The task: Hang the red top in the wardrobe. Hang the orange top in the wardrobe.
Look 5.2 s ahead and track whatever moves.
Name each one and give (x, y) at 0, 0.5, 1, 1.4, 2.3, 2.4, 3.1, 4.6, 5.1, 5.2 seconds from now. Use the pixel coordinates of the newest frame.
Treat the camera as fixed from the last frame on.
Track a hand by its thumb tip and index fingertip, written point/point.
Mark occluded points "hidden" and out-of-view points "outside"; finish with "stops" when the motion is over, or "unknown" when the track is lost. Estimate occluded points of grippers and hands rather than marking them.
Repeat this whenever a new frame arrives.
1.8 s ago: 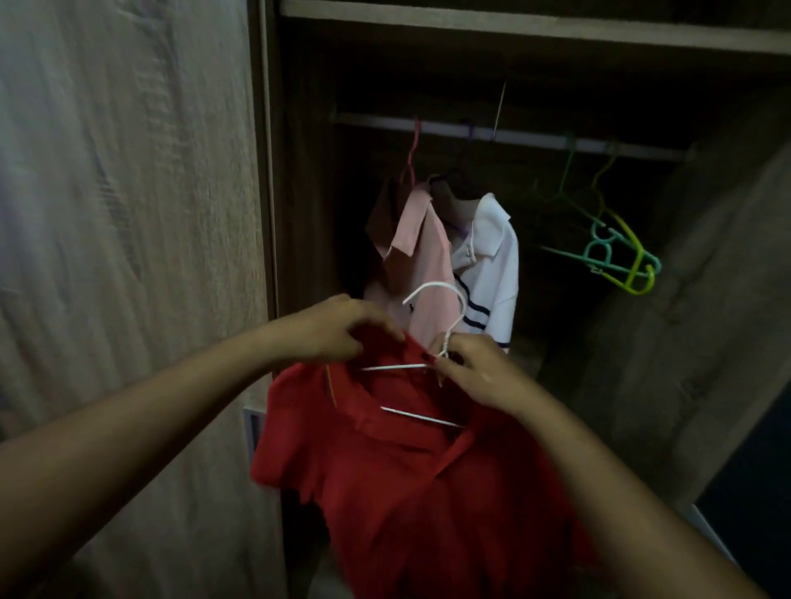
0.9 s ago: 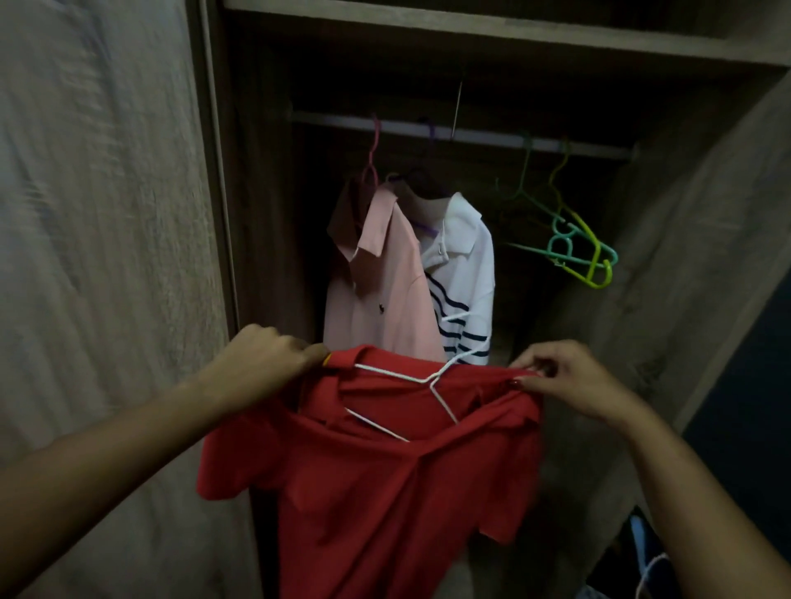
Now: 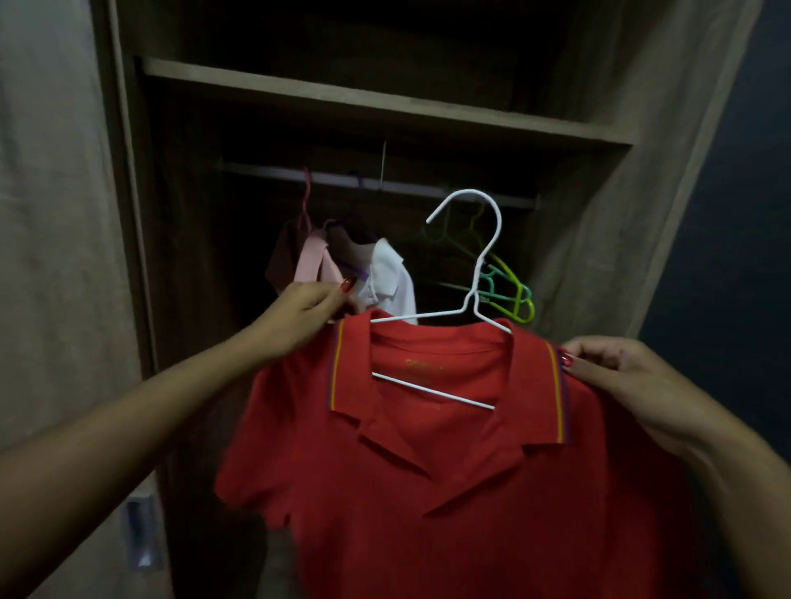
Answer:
red polo shirt with yellow trim: (457, 494) (535, 470) (425, 352) (401, 366) hidden hidden hidden (442, 376) stops
white wire hanger: (470, 311) (547, 284) (427, 205) (401, 234) hidden hidden hidden hidden (404, 239) (404, 239)
orange T-shirt: hidden hidden hidden hidden hidden hidden hidden outside outside (322, 598)
white shirt with navy stripes: (389, 287) (359, 329) (331, 298) (333, 373) hidden hidden hidden (385, 363) stops
pink polo shirt: (307, 266) (308, 368) (302, 366) stops
left hand: (359, 287)/(353, 322) (344, 319)/(350, 312) (322, 312)/(322, 317) (335, 324)/(352, 318) outside unknown
right hand: (565, 366)/(548, 376) (634, 337)/(611, 348) (453, 242)/(454, 235) (417, 276)/(410, 279) outside outside outside (187, 558)/(172, 558) (356, 468)/(346, 460) (373, 453)/(369, 467)

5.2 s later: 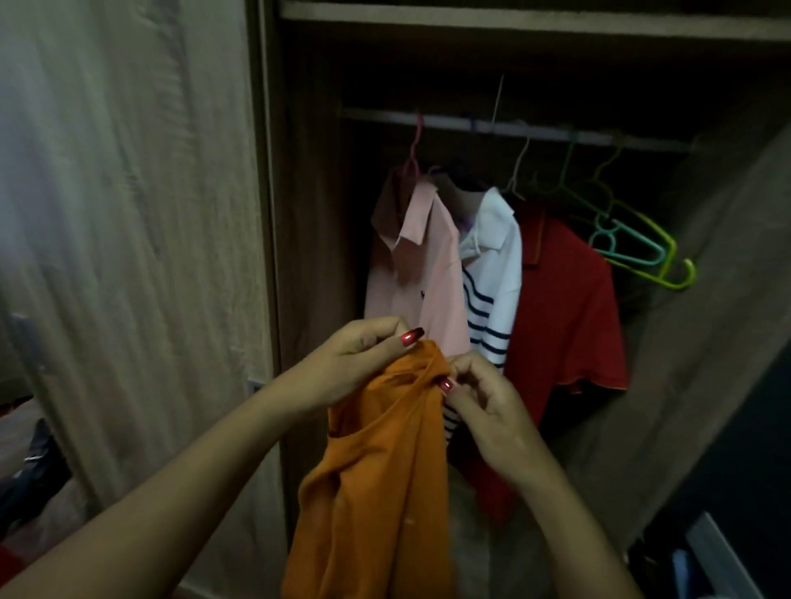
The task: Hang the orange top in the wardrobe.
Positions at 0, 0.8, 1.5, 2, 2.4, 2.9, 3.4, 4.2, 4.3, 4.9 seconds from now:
orange T-shirt: (377, 482) (433, 407) (344, 391) (363, 413) (375, 446) (372, 434) (357, 458) (464, 470) (475, 449) (643, 480)
mint green hanger: (593, 222) (593, 222) (570, 210) (577, 251) (592, 337) (493, 271) (394, 370) (473, 328) (487, 311) (687, 278)
left hand: (417, 337)/(406, 364) (374, 331)/(391, 316) (366, 292)/(390, 268) (347, 309)/(373, 280) (365, 332)/(395, 308) (377, 347)/(408, 320) (289, 312)/(326, 301) (392, 318)/(394, 329) (403, 304)/(402, 317) (593, 273)/(617, 248)
right hand: (438, 378)/(433, 390) (567, 292)/(568, 309) (589, 233)/(597, 231) (556, 356)/(559, 351) (560, 387)/(572, 375) (510, 294)/(488, 294) (439, 402)/(434, 422) (496, 326)/(485, 317) (535, 348)/(534, 338) outside

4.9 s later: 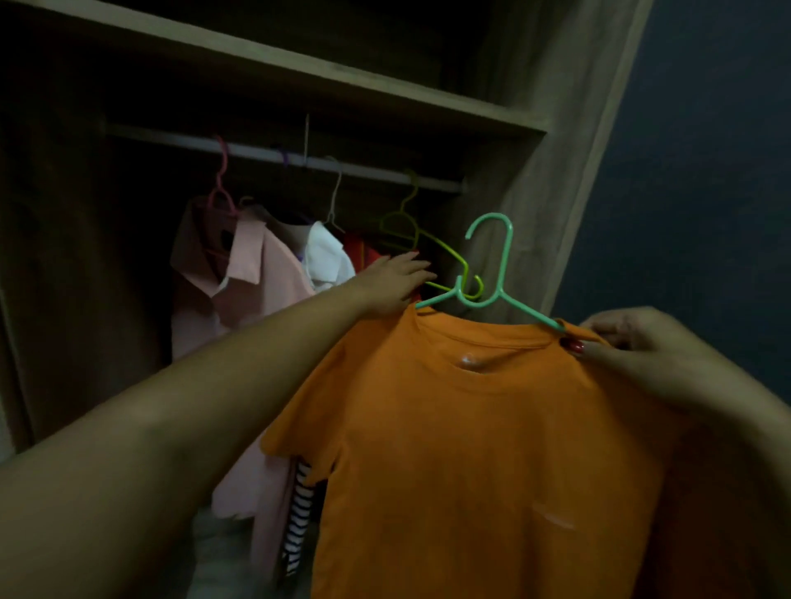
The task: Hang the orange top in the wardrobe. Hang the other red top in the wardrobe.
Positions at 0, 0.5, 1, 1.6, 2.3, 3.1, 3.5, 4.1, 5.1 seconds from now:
red polo shirt with yellow trim: (361, 256) (318, 374) (304, 363) (416, 378) stops
orange T-shirt: (482, 469) (500, 436) (389, 343) (462, 367) stops
mint green hanger: (484, 303) (479, 275) (379, 202) (383, 217) stops
white shirt with navy stripes: (321, 259) (290, 256) (264, 349) (379, 377) stops
pink polo shirt: (241, 309) (234, 348) (220, 363) (280, 320) stops
left hand: (414, 296)/(427, 272) (304, 330)/(302, 326) (296, 297)/(304, 284) (217, 329)/(215, 298) unknown
right hand: (566, 345)/(558, 358) (561, 306)/(555, 316) (416, 221)/(407, 225) (300, 280)/(291, 265) unknown

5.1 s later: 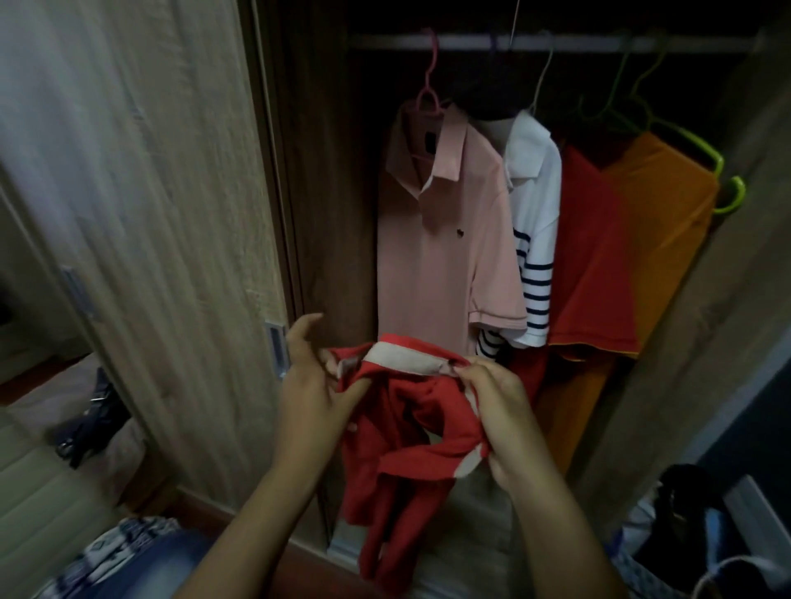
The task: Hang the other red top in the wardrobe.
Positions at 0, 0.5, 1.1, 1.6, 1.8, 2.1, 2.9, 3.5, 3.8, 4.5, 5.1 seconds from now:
red polo shirt with white trim: (402, 445) (476, 467) (425, 435) (409, 339) (386, 323) (370, 324) (404, 387) (415, 392) (426, 400) (461, 436) (537, 406)
lime green hanger: (686, 142) (686, 142) (686, 142) (686, 142) (686, 142) (651, 115) (663, 260) (449, 270) (466, 303) (465, 314) (543, 220)
left hand: (372, 374)/(332, 327) (434, 443)/(439, 407) (353, 350)/(383, 314) (350, 173)/(383, 163) (344, 152)/(372, 152) (341, 159)/(362, 155) (375, 266)/(392, 248) (355, 250)/(386, 228) (325, 258)/(361, 261) (406, 289)/(443, 275) (471, 208)/(453, 233)
right hand: (457, 368)/(437, 366) (452, 318)/(445, 333) (539, 341)/(533, 339) (680, 120)/(696, 81) (651, 165)/(680, 148) (648, 138)/(635, 154) (667, 303)/(674, 277) (496, 319)/(484, 336) (509, 332)/(504, 335) (490, 306)/(495, 323) (612, 226)/(597, 233)

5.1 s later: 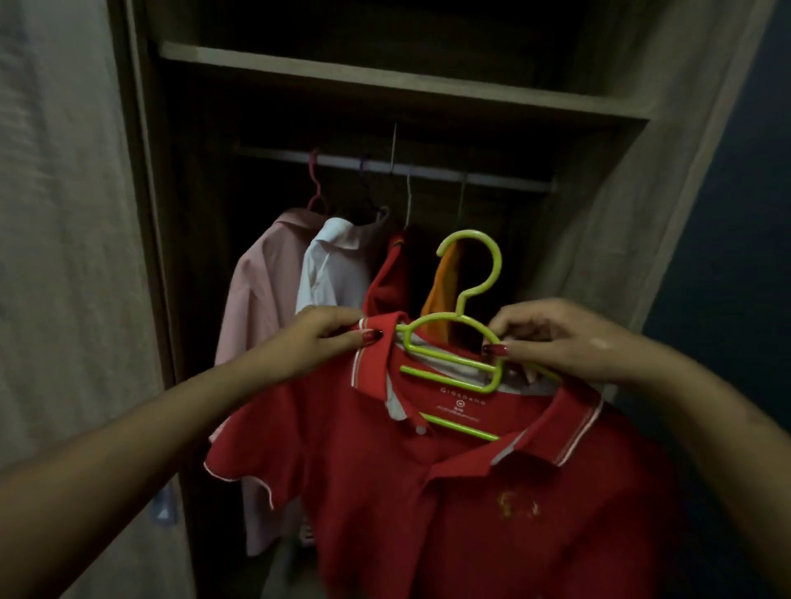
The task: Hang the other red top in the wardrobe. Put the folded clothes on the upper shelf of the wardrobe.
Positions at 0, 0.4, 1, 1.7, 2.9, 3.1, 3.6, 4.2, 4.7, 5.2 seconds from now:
red polo shirt with yellow trim: (389, 282) (389, 282) (364, 328) (384, 347) hidden hidden hidden hidden hidden hidden
orange T-shirt: (439, 296) (437, 277) (418, 351) (426, 351) hidden hidden hidden hidden hidden hidden
red polo shirt with white trim: (457, 494) (546, 444) (506, 357) (487, 367) hidden hidden hidden hidden hidden hidden
lime green hanger: (451, 352) (565, 309) (533, 197) (506, 217) hidden hidden hidden hidden hidden hidden
left hand: (384, 328)/(368, 346) (433, 305)/(423, 310) (433, 307)/(434, 302) (421, 331)/(427, 297) outside unknown
right hand: (498, 345)/(489, 349) (611, 320)/(615, 337) (537, 219)/(532, 210) (509, 243)/(508, 243) outside outside outside outside outside outside

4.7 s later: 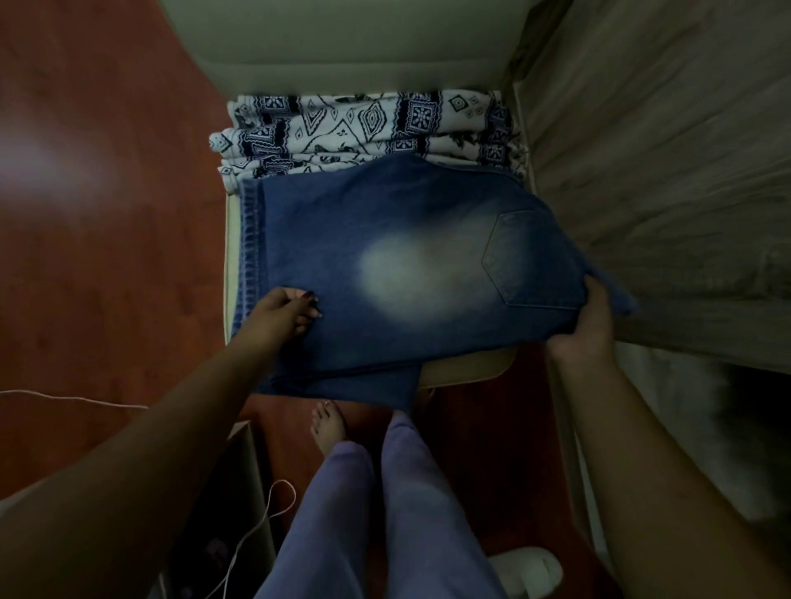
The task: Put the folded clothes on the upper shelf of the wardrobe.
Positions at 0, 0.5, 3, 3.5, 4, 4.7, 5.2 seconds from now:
blue denim shorts: (402, 278) (341, 286) (332, 376) stops
black-and-white elephant print pants: (367, 131) (367, 131) (326, 256) (339, 261) (427, 255) (319, 252) (315, 243)
left hand: (307, 294)/(310, 301) (226, 250)/(290, 280) (161, 272)/(174, 282) (195, 266)/(203, 276) (263, 301)/(258, 298) (202, 222)/(250, 257) (238, 219)/(256, 228)
right hand: (571, 270)/(549, 261) (378, 348)/(360, 296) (475, 288)/(472, 254) (490, 235)/(476, 239) (624, 206)/(659, 185) (243, 285)/(264, 227) (399, 253)/(419, 235)

